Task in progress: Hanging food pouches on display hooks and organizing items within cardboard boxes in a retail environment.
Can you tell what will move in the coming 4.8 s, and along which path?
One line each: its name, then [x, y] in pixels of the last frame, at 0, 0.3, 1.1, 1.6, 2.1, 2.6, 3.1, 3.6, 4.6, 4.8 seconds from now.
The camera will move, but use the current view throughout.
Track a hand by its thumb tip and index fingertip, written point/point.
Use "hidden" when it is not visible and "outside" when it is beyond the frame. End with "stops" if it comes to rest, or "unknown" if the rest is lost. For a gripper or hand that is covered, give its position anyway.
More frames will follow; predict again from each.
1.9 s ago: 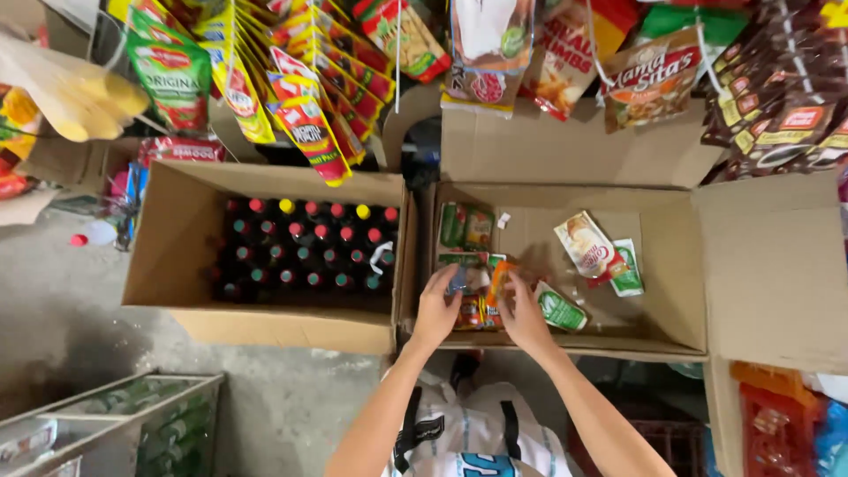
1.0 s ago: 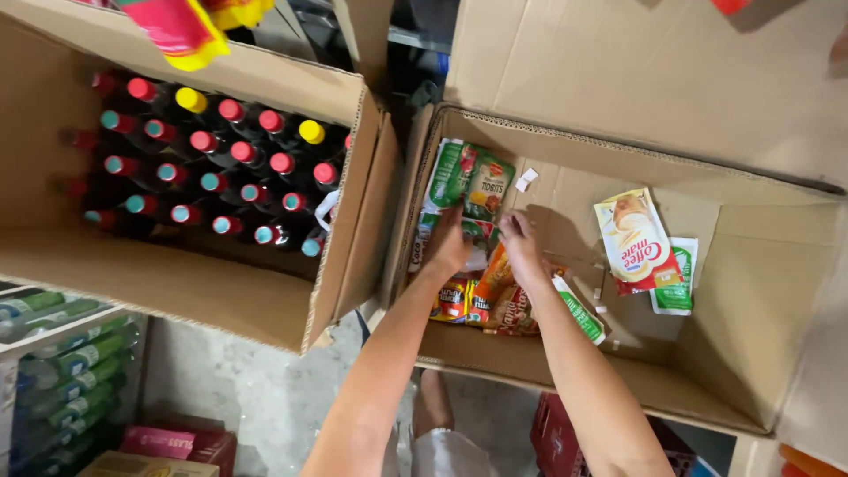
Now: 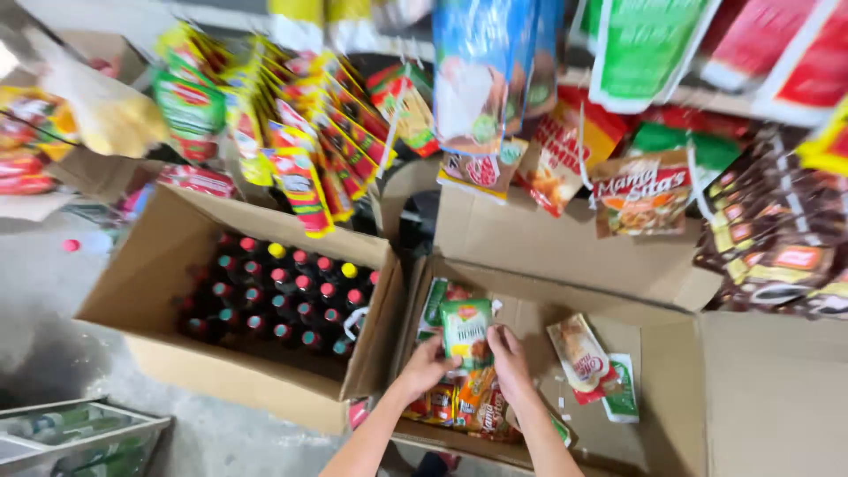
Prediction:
green Del Monte pineapple tidbits pouch: [466, 331] [407, 436] outside outside outside outside outside outside outside outside
left hand: [460, 365]/[462, 348] [431, 395]/[425, 359] [168, 209]/[177, 197] outside outside outside outside outside [338, 240]/[341, 223] [388, 292]/[391, 279]
right hand: [491, 333]/[486, 329] [459, 330]/[459, 322] [233, 189]/[233, 198] outside outside outside outside outside [360, 249]/[370, 223] [447, 313]/[452, 295]

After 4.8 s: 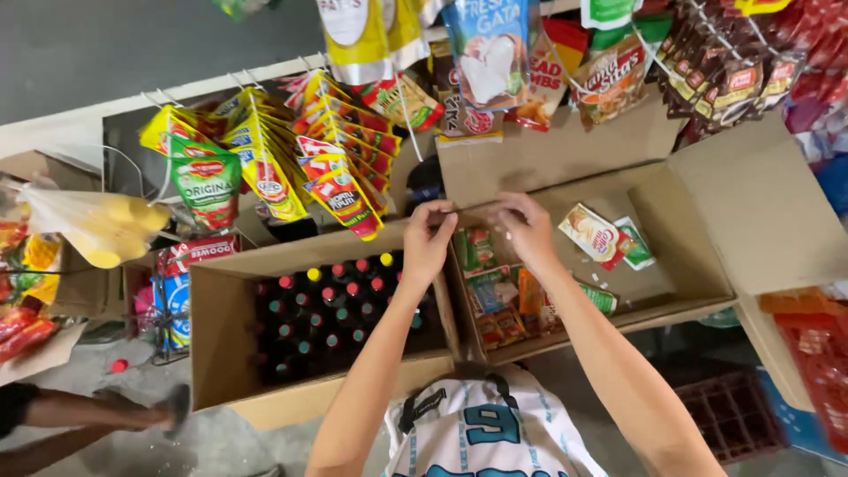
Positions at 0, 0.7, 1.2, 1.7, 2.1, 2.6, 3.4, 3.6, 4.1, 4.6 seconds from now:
green Del Monte Original tomato sauce pouch: [478, 248] [478, 248] [478, 248] [478, 248] [488, 231] [489, 229] [495, 258] [487, 264] [456, 279] [309, 216]
left hand: [453, 218]/[449, 208] [505, 277]/[496, 268] [498, 263]/[484, 251] [480, 245]/[467, 241] [488, 244]/[487, 247] [494, 241]/[484, 242] [483, 284]/[477, 267] [450, 285]/[443, 261] [425, 274]/[437, 261] [227, 216]/[250, 195]
right hand: [502, 212]/[498, 196] [555, 288]/[549, 283] [532, 275]/[527, 271] [497, 245]/[492, 237] [503, 254]/[493, 240] [509, 245]/[504, 236] [516, 254]/[511, 259] [509, 250]/[507, 247] [440, 264]/[439, 255] [323, 156]/[318, 149]

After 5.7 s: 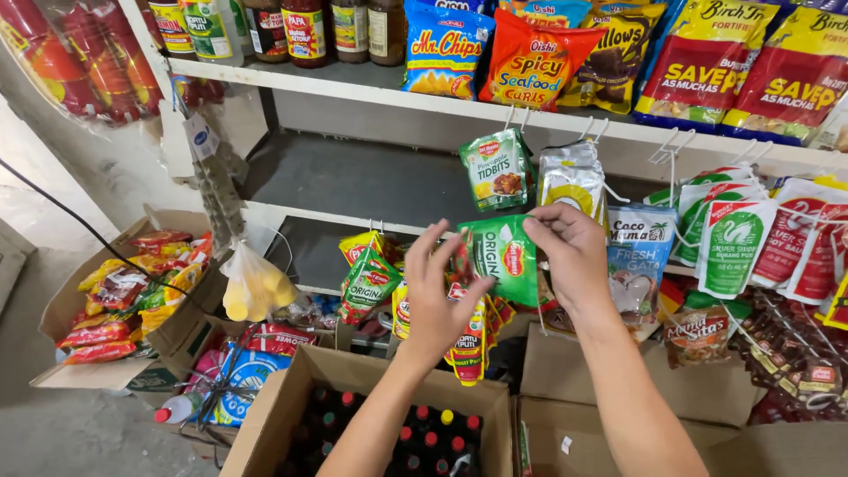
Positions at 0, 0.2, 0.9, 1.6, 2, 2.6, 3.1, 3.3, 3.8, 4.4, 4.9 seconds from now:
green Del Monte Original tomato sauce pouch: [502, 258] [498, 251] [498, 225] [506, 187] [497, 150] [526, 198] stops
left hand: [491, 276]/[460, 234] [509, 284]/[486, 237] [473, 192]/[491, 198] [491, 167]/[475, 164] [520, 191]/[515, 151] [526, 269]/[517, 228] [571, 436]/[575, 400] outside/[611, 450] outside outside outside
right hand: [528, 223]/[529, 217] [526, 219]/[531, 208] [533, 187]/[535, 168] [536, 154]/[533, 140] [528, 141]/[527, 119] [517, 263]/[516, 227] [570, 440]/[565, 406] outside/[605, 456] outside outside outside

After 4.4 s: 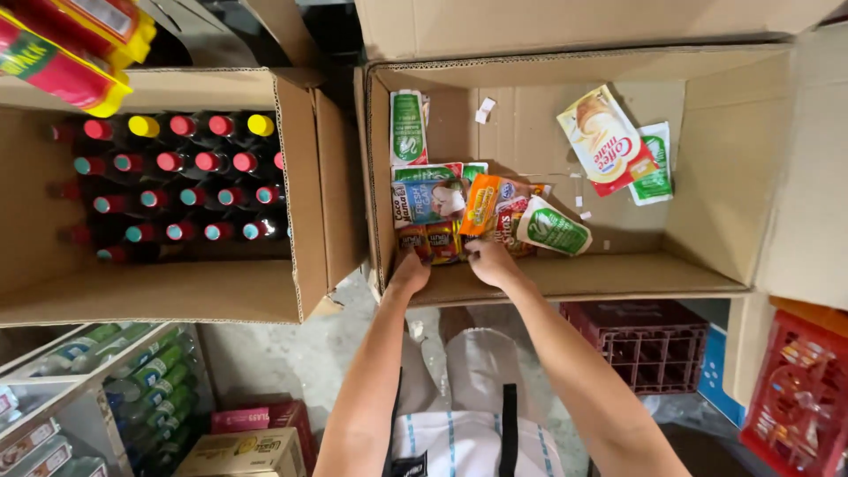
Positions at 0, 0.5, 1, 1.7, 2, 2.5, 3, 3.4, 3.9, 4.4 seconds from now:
blue Coco Mama coconut milk pouch: [429, 200] [429, 200] [429, 200] [486, 173] [456, 204] [435, 240] [426, 237] [449, 244] [458, 237] [379, 130]
orange seasoning mix packet: [490, 204] [490, 204] [511, 164] [509, 171] stops
red and yellow Datu Puti sachet bunch: [435, 242] [436, 234] [451, 233] [447, 223] [457, 242] stops
left hand: [429, 261]/[419, 251] [431, 257]/[408, 228] [439, 248]/[409, 219] [437, 250]/[409, 219] [447, 211]/[437, 196] [430, 212]/[429, 212] [411, 222]/[415, 224] [429, 213]/[443, 219] [438, 226]/[447, 222] [373, 214]/[337, 136]
right hand: [470, 255]/[467, 246] [461, 245]/[464, 238] [481, 211]/[495, 186] [514, 190]/[521, 187] [495, 217]/[491, 196] [519, 233]/[531, 210] [505, 244]/[488, 203] [476, 219]/[478, 214] [490, 218]/[494, 213] [376, 128]/[396, 94]

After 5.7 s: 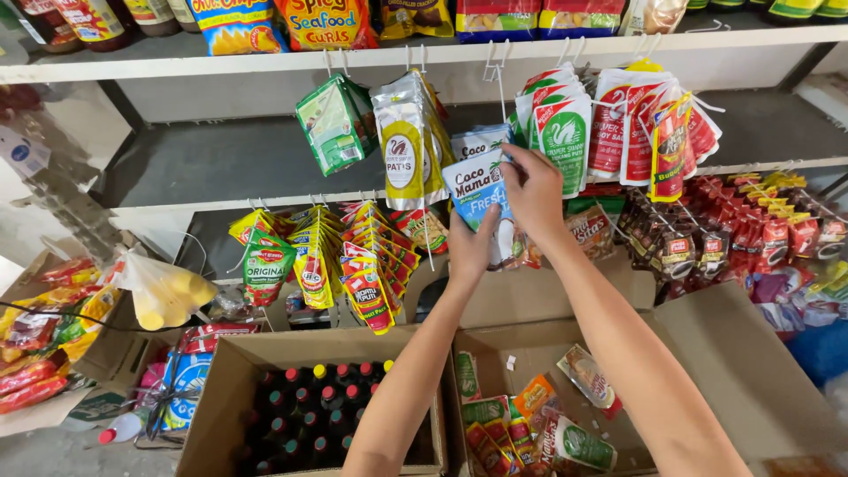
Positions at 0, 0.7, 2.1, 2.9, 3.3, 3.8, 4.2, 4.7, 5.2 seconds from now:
blue Coco Mama coconut milk pouch: [482, 199] [487, 182] [489, 194] stops
green and white Silver Swan vinegar pouch: [485, 409] [485, 409] [485, 409] [485, 409] [503, 408] [523, 432] [547, 431] [563, 407] [572, 353]
left hand: [495, 208]/[478, 206] [494, 205]/[455, 199] [516, 441]/[504, 425] [508, 429]/[507, 404] [509, 421]/[504, 411] [520, 428]/[514, 427] [535, 402]/[533, 403] [572, 411]/[557, 385] [580, 354]/[537, 315]
right hand: [503, 166]/[505, 145] [502, 191]/[516, 144] [569, 458]/[570, 447] [532, 452]/[529, 443] [528, 441]/[523, 417] [534, 445]/[532, 431] [555, 404]/[549, 403] [570, 377]/[565, 373] [594, 310]/[591, 301]

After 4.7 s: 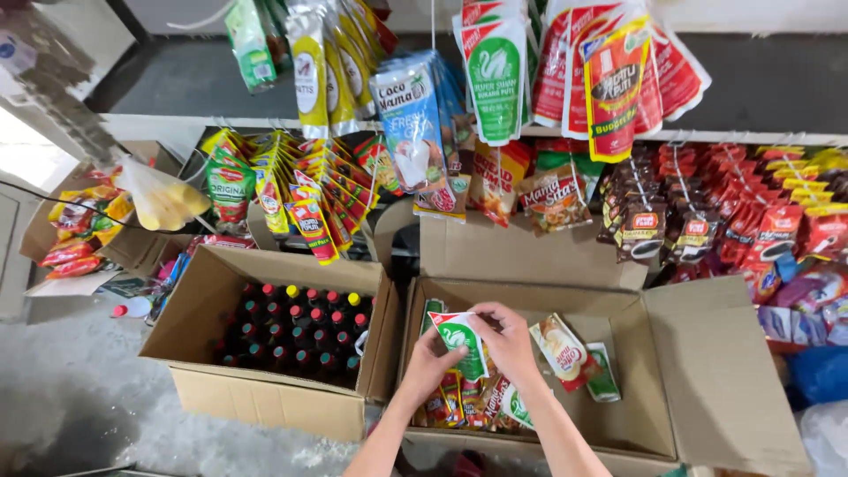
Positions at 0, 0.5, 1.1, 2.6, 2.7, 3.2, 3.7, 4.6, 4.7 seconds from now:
green and white Silver Swan vinegar pouch: [461, 344] [452, 294] [493, 157] [520, 15] [517, 15] [511, 47] [545, 85] [545, 85] hidden
left hand: [466, 350]/[462, 325] [447, 296]/[415, 252] [469, 120]/[471, 70] [504, 44]/outside [497, 50]/outside [484, 109]/[482, 52] [513, 271]/[525, 232] [446, 377]/[444, 364] [440, 385]/[438, 373]
right hand: [472, 319]/[471, 315] [477, 257]/[479, 248] [517, 116]/[534, 93] [512, 72]/[529, 14] [512, 78]/[523, 15] [497, 138]/[486, 84] [512, 293]/[516, 260] [482, 388]/[483, 380] [485, 397]/[486, 389]

